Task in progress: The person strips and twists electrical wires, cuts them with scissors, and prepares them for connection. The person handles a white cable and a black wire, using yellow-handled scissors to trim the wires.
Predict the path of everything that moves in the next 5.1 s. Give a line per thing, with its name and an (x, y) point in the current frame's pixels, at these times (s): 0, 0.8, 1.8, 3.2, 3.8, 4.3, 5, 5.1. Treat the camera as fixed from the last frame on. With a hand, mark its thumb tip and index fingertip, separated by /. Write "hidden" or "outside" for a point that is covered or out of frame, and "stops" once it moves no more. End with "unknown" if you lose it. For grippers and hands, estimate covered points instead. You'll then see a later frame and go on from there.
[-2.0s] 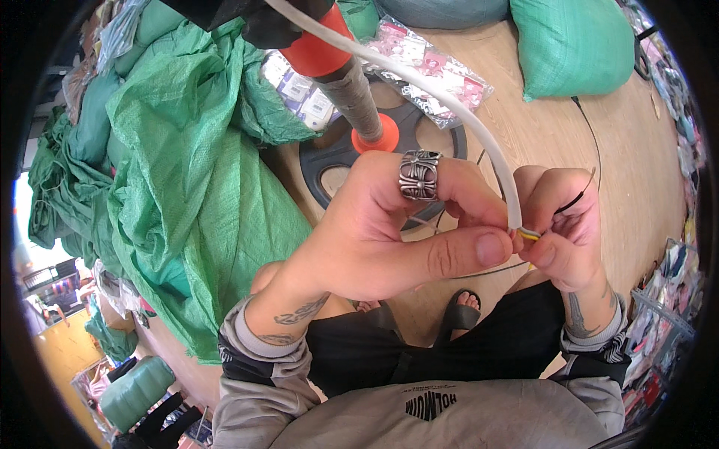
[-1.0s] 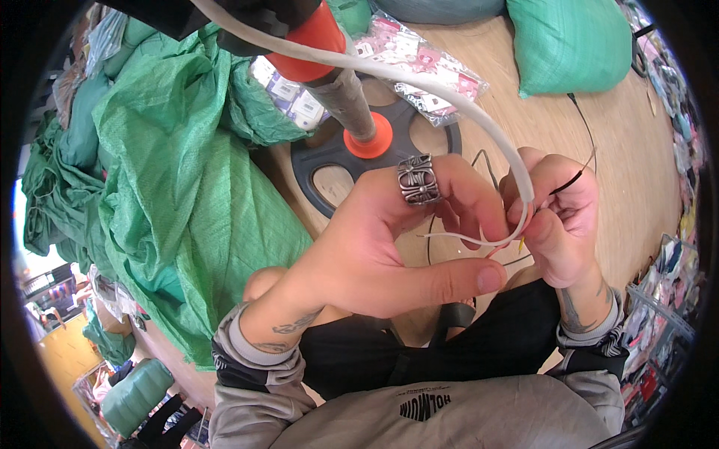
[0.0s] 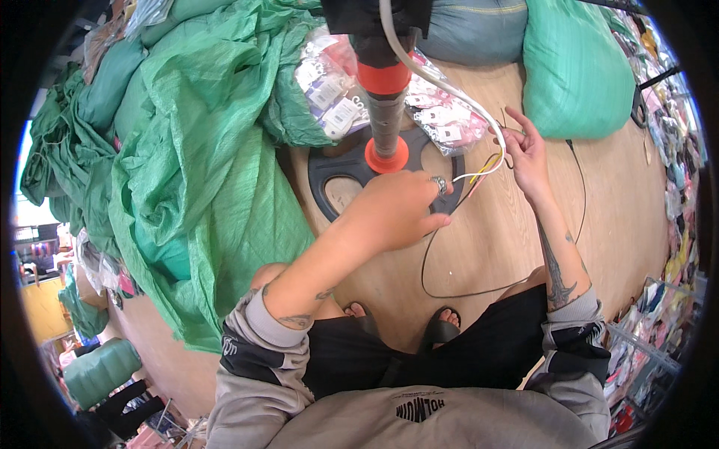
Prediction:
white cable with colored inner wires: (467, 101) (480, 95) (499, 93) stops
thin black power cord: (466, 295) (457, 298) (484, 283) (486, 268) (486, 284) (488, 296) (477, 292) (476, 291)
left hand: (445, 219)/(445, 189) (449, 197)/(450, 184) (468, 243)/(474, 237) (477, 255)/(480, 240) (474, 235)/(497, 221) (486, 220)/(491, 218) (474, 200)/(468, 195) (472, 198)/(466, 196)
right hand: (502, 130)/(505, 110) (471, 191)/(468, 169) (508, 243)/(584, 151) (506, 238)/(612, 190) (513, 234)/(514, 221) (508, 226)/(493, 229) (486, 206)/(490, 199) (486, 206)/(491, 199)

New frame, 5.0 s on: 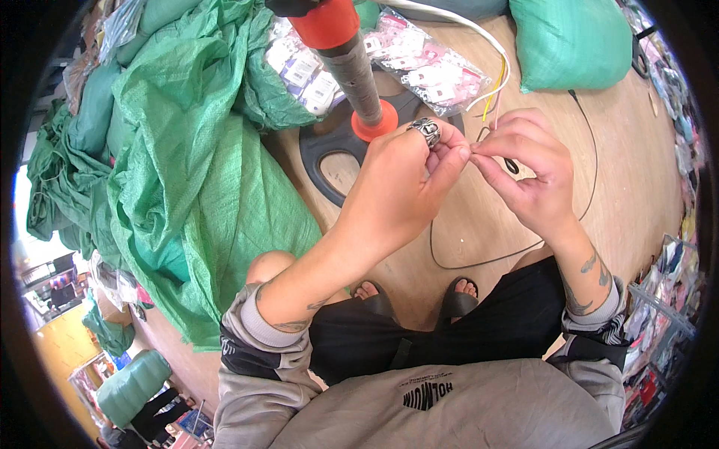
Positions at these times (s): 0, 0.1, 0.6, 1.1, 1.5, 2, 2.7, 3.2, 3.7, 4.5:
thin black power cord: (481, 263) (480, 262) (479, 258) (487, 262) (479, 273) (473, 287) (469, 291) (465, 288) (471, 279) hidden
left hand: (464, 154)/(458, 149) (462, 152)/(455, 150) (463, 145)/(454, 153) (470, 151)/(478, 137) (460, 175)/(462, 164) (466, 155)/(465, 177) (451, 178)/(464, 162) (448, 166)/(450, 155) (452, 175)/(438, 191) unknown
right hand: (482, 160)/(485, 151) (482, 160)/(486, 150) (487, 153)/(489, 143) (493, 150)/(497, 141) (491, 167)/(493, 155) (496, 167)/(494, 163) (476, 168)/(485, 162) (476, 164)/(481, 156) (480, 176)/(475, 165) unknown

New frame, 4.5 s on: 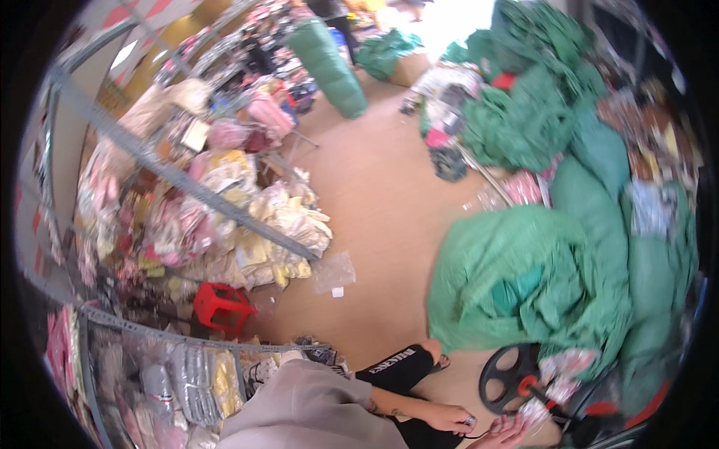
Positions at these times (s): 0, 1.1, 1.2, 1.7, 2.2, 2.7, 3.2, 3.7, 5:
thin black power cord: (476, 436) (360, 106) (360, 110) (325, 77) (308, 62) (304, 64) hidden hidden hidden
yellow-handled scissors: hidden hidden hidden (264, 134) (264, 134) (264, 134) (268, 136) (251, 116) (340, 13)
left hand: (470, 431)/(465, 432) (295, 139)/(299, 137) (281, 107)/(285, 103) (217, 26)/(216, 26) (245, 76)/(247, 76) (256, 121)/(258, 123) (279, 128)/(278, 133) (254, 119)/(257, 123) (353, 36)/(356, 41)
right hand: (524, 427)/(526, 417) (337, 94)/(333, 102) (337, 82)/(334, 89) (307, 57)/(307, 62) (294, 59)/(295, 63) (290, 64)/(290, 67) (301, 68)/(305, 71) (308, 63)/(310, 62) unknown

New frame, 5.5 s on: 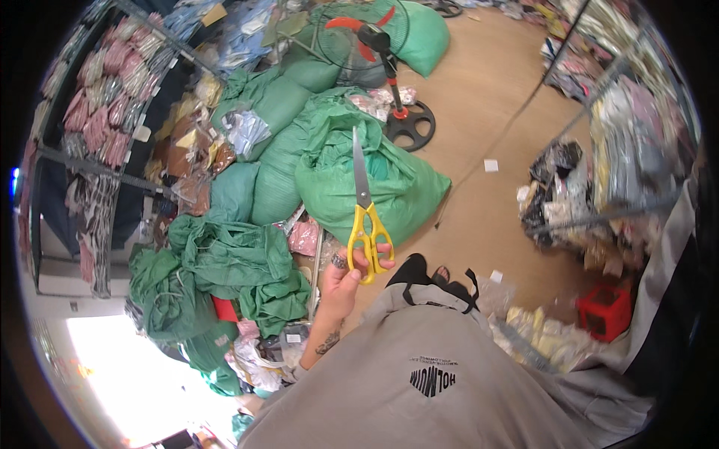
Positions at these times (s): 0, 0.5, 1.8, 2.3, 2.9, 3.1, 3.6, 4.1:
white cable with colored inner wires: hidden (405, 74) (405, 74) (422, 67) (421, 66) (419, 69) stops
thin black power cord: (519, 112) (480, 25) (436, 99) (442, 128) (446, 134) (448, 114) stops
yellow-handled scissors: (365, 209) (394, 21) (433, 80) (428, 88) hidden hidden hidden (439, 81)
left hand: (359, 271)/(365, 263) (425, 96)/(425, 92) (416, 84)/(412, 84) (423, 75)/(421, 72) (428, 76)/(428, 74) stops
right hand: (399, 327)/(394, 318) outside (443, 107)/(445, 106) (458, 111)/(461, 109) (453, 107)/(457, 107) (449, 104)/(453, 104) (438, 131)/(439, 132) (454, 107)/(461, 107)

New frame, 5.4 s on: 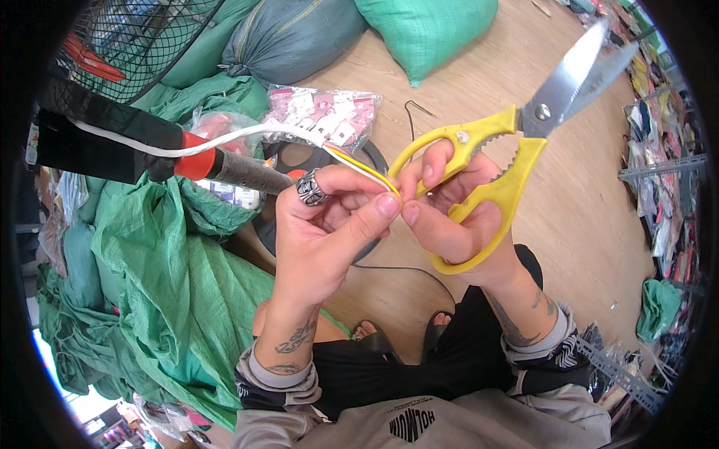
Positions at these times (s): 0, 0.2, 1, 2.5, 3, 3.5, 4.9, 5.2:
white cable with colored inner wires: (267, 128) (274, 133) (159, 171) (179, 156) (196, 145) (211, 138) (226, 141) (220, 143)
yellow-handled scissors: (522, 137) (505, 124) (397, 299) (387, 298) (381, 272) (397, 269) (585, 182) (587, 214)
left hand: (387, 201)/(387, 183) (390, 202)/(394, 181) (279, 216)/(255, 174) (315, 205)/(302, 198) (321, 193)/(316, 184) (348, 199)/(342, 185) (404, 257)/(396, 244) (390, 229)/(379, 184)
right hand: (408, 212)/(427, 178) (412, 214)/(424, 180) (370, 356)/(390, 302) (360, 352)/(411, 323) (359, 349)/(412, 306) (366, 301)/(394, 297) (451, 221)/(447, 187) (436, 225)/(436, 212)

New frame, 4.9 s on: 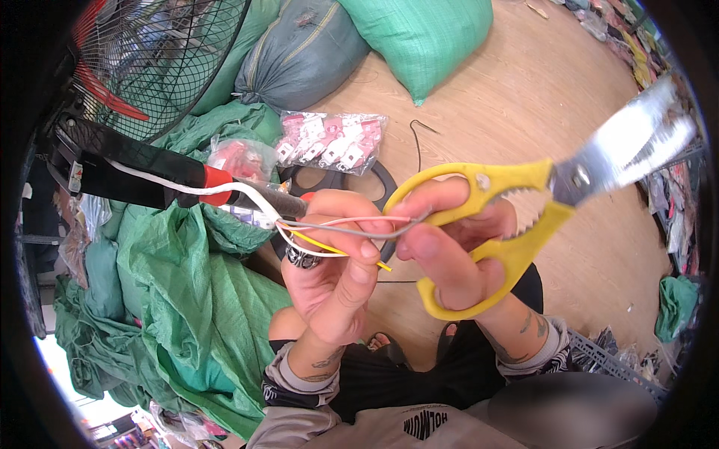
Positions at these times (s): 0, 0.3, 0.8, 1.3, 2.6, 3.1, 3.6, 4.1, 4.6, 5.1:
white cable with colored inner wires: (238, 186) (235, 186) (220, 188) (185, 205) (208, 194) (214, 189) (208, 197) (209, 202) (215, 198) (207, 199)
yellow-handled scissors: (550, 191) (550, 221) (503, 182) (398, 267) (390, 271) (385, 265) (389, 281) (384, 269) (384, 267) (487, 170)
left hand: (368, 264)/(364, 255) (357, 244)/(351, 210) (338, 222)/(334, 197) (277, 240)/(272, 222) (302, 225)/(316, 219) (304, 202)/(318, 199) (287, 216)/(309, 209) (290, 230)/(314, 222) (297, 238)/(309, 216) (304, 240)/(289, 183)
right hand: (405, 236)/(401, 210) (397, 240)/(395, 229) (395, 264)/(407, 250) (377, 347)/(408, 298) (364, 345)/(411, 301) (357, 330)/(399, 300) (366, 360)/(395, 306) (358, 345)/(401, 299) (362, 331)/(392, 282) (405, 248)/(392, 236)

